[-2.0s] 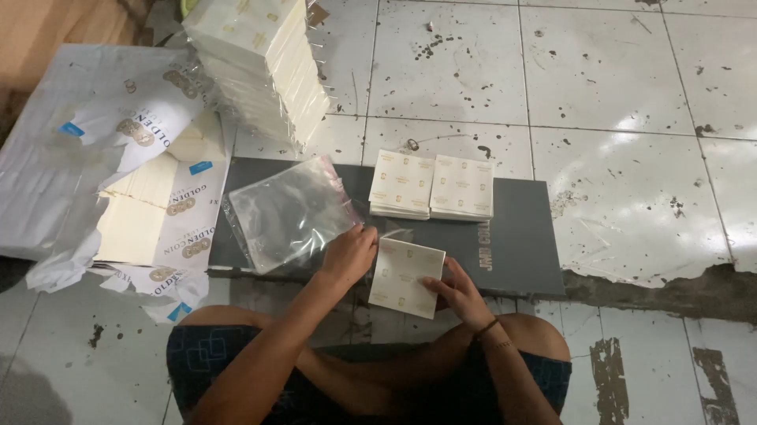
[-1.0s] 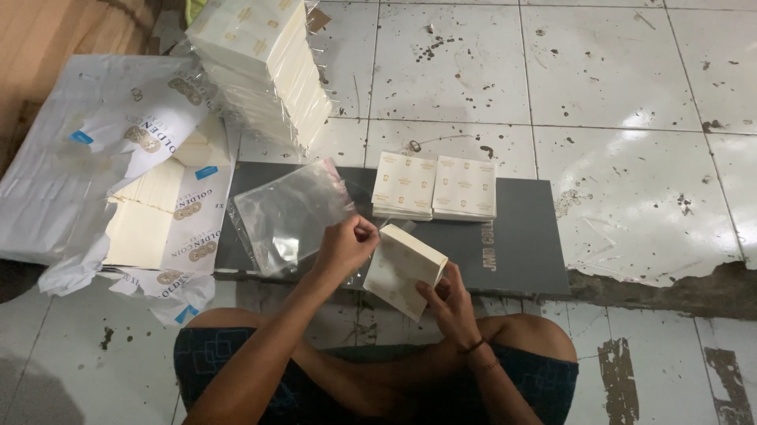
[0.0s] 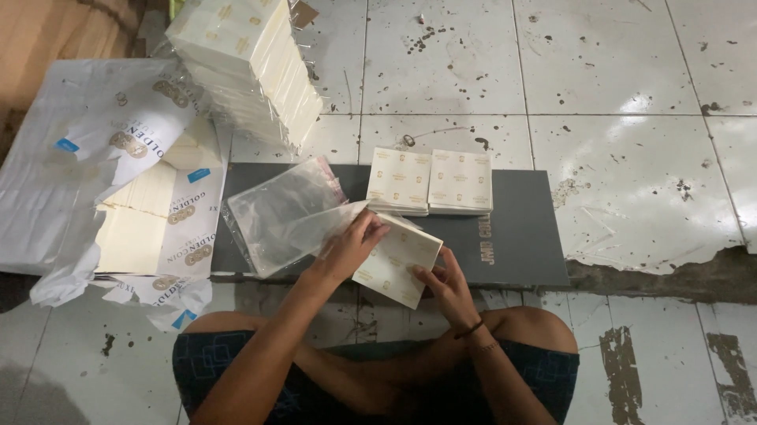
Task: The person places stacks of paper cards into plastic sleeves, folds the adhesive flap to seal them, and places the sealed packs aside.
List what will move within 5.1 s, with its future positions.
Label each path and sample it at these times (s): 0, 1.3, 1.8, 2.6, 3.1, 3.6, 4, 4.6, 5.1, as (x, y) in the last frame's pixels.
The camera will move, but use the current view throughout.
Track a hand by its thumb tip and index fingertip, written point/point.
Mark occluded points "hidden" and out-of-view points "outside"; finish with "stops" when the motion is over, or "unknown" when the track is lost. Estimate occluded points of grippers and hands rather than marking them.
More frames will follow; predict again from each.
stack of cream printed cards: (397, 260) (397, 246) (391, 249) (387, 253) (383, 257) (388, 260) (386, 266) (411, 226) (427, 210)
clear plastic sleeve: (325, 234) (332, 260) (342, 254) (317, 268) (326, 266) (374, 262) (383, 270) (411, 224) (425, 200)
left hand: (387, 232)/(378, 231) (367, 219)/(363, 226) (351, 222)/(350, 214) (346, 208)/(349, 216) (366, 240)/(366, 214) (385, 253)/(400, 212) (402, 264)/(420, 227) (407, 218)/(392, 216) (402, 199)/(373, 218)
right hand: (412, 267)/(422, 244) (410, 252)/(423, 236) (404, 253)/(417, 237) (397, 257)/(406, 239) (395, 262)/(403, 239) (407, 267)/(405, 238) (407, 275)/(410, 246) (420, 251)/(432, 227) (430, 239)/(429, 211)

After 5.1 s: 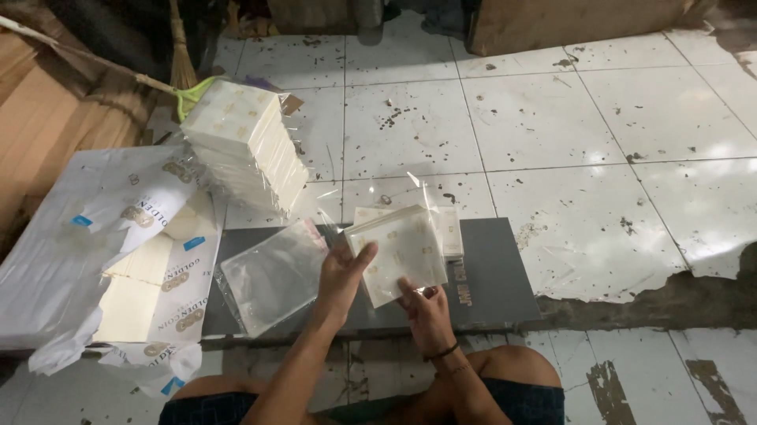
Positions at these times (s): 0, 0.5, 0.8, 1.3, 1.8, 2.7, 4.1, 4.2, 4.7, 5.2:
stack of cream printed cards: (397, 254) (400, 247) (390, 255) (385, 277) (390, 280) (383, 281) (378, 287) (380, 282) (382, 282) (388, 281)
clear plastic sleeve: (395, 246) (403, 253) (395, 257) (388, 267) (392, 275) (382, 277) (378, 284) (380, 279) (381, 279) (388, 275)
left hand: (374, 245)/(351, 263) (398, 270)/(395, 268) (374, 299)/(318, 277) (386, 290)/(379, 260) (378, 283)/(366, 277) (346, 266)/(344, 260) (344, 270)/(345, 266) (343, 271)/(344, 267) (339, 272)/(345, 267) (363, 284)/(346, 248)
right hand: (402, 280)/(401, 256) (420, 278)/(430, 294) (405, 271)/(407, 248) (397, 291)/(387, 266) (422, 292)/(438, 234) (426, 257)/(430, 256) (361, 248)/(362, 248) (390, 236)/(387, 233) (641, 256)/(675, 247) (418, 271)/(423, 259)

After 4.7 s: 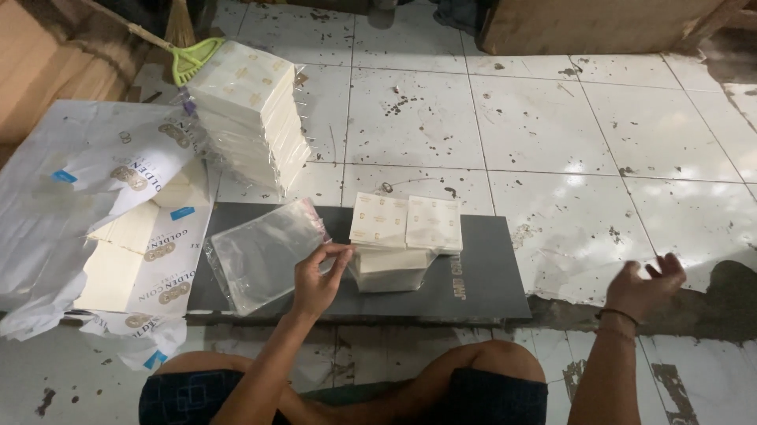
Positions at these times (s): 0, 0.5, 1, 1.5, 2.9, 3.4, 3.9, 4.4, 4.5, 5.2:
clear plastic sleeve: (390, 266) (393, 262) (391, 266) (392, 269) (392, 266) (392, 270) (388, 271) (389, 266) (394, 270) (389, 284)
left hand: (348, 256)/(353, 251) (370, 270)/(354, 231) (370, 266)/(365, 248) (365, 266)/(367, 256) (355, 251)/(354, 247) (354, 271)/(351, 252) (350, 274)/(348, 248) (370, 264)/(357, 247) (370, 252)/(358, 242) (373, 275)/(349, 244)
right hand: (636, 264)/(670, 258) (423, 262)/(428, 250) (426, 257)/(428, 257) (427, 266)/(433, 259) (434, 256)/(431, 246) (432, 270)/(430, 255) (423, 270)/(424, 249) (410, 265)/(419, 235) (412, 256)/(416, 241) (405, 284)/(416, 257)

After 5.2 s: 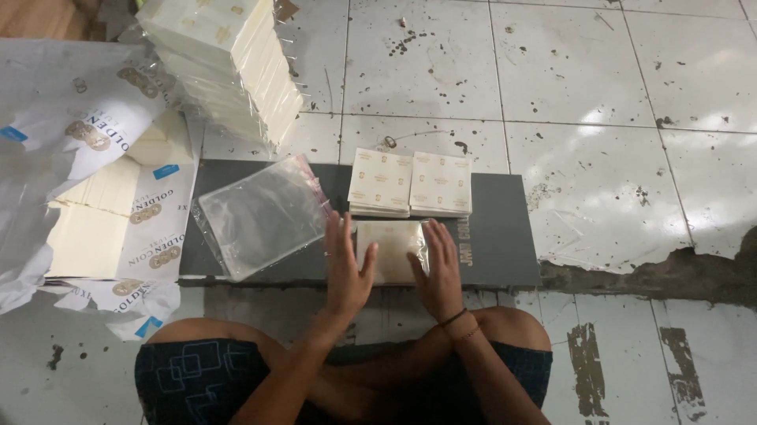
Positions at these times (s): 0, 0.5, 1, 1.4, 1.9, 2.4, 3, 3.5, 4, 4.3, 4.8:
stack of cream printed cards: (392, 251) (391, 252) (387, 252) (387, 257) (396, 255) (360, 230) outside outside outside stops
clear plastic sleeve: (392, 251) (391, 252) (387, 252) (387, 257) (396, 255) (360, 230) outside outside outside stops
left hand: (374, 243)/(347, 210) (380, 256)/(360, 227) (381, 257)/(358, 231) (357, 263)/(341, 240) (374, 236)/(356, 256) (340, 225)/(334, 225) outside outside (262, 205)/(244, 186) (301, 256)/(290, 229) (277, 258)/(280, 252)
right hand: (409, 252)/(422, 224) (409, 256)/(421, 232) (406, 262)/(402, 237) (411, 266)/(417, 239) (422, 263)/(428, 242) (448, 258)/(438, 246) unknown

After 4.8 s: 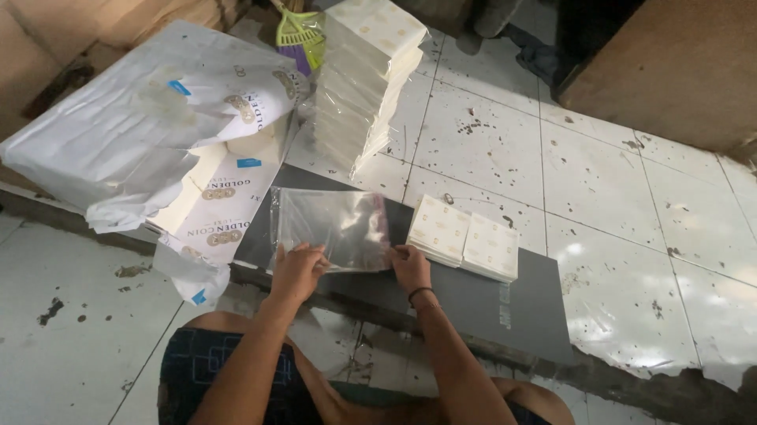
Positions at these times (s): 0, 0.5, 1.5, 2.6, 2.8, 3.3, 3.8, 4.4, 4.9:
stack of cream printed cards: (491, 247) (491, 247) (491, 247) (491, 247) (491, 245) (498, 244) (495, 246) (535, 276) (501, 282)
left hand: (323, 269)/(326, 265) (329, 272)/(322, 246) (354, 252)/(348, 250) (373, 277)/(364, 248) (376, 276)/(366, 248) (377, 278)/(368, 248) (377, 277)/(367, 248) (488, 276)/(460, 239) (488, 290)/(475, 261)
right hand: (389, 250)/(396, 248) (418, 233)/(414, 231) (403, 270)/(401, 263) (516, 247)/(520, 253) (515, 247)/(517, 260) (509, 238)/(512, 252) (504, 242)/(509, 254) (534, 279)/(537, 269) (497, 302)/(508, 275)

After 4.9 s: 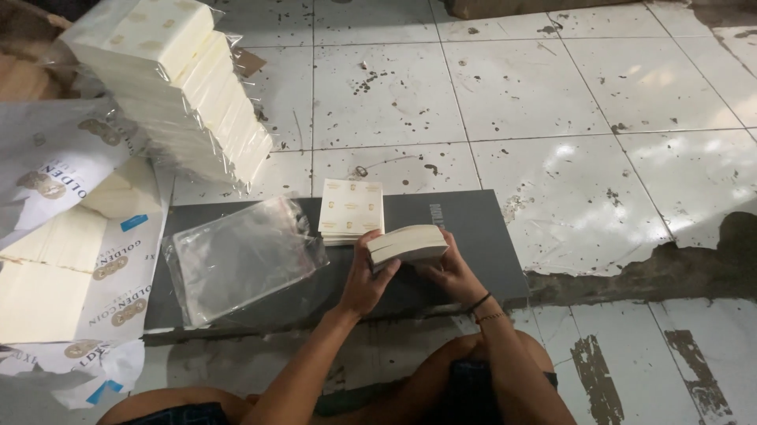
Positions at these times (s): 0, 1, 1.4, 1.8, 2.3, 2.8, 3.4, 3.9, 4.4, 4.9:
stack of cream printed cards: (407, 248) (408, 254) (406, 254) (404, 250) (405, 260) (356, 257) (349, 276) (347, 289) (329, 292) (304, 315)
clear plastic sleeve: (245, 260) (245, 260) (245, 260) (245, 260) (245, 260) (245, 260) (246, 259) (253, 255) (254, 254) (273, 254)
left hand: (401, 260)/(383, 233) (407, 257)/(384, 240) (409, 265)/(381, 239) (410, 262)/(384, 236) (402, 276)/(394, 245) (359, 256)/(351, 252) (292, 281)/(286, 275) (290, 289)/(286, 279) (302, 294)/(301, 277) (281, 273)/(281, 268)
right hand: (421, 265)/(425, 232) (411, 264)/(419, 242) (412, 273)/(428, 238) (408, 268)/(422, 239) (410, 273)/(425, 247) (387, 259)/(385, 251) (371, 277)/(374, 268) (370, 290)/(373, 280) (353, 293)/(358, 282) (319, 305)/(329, 293)

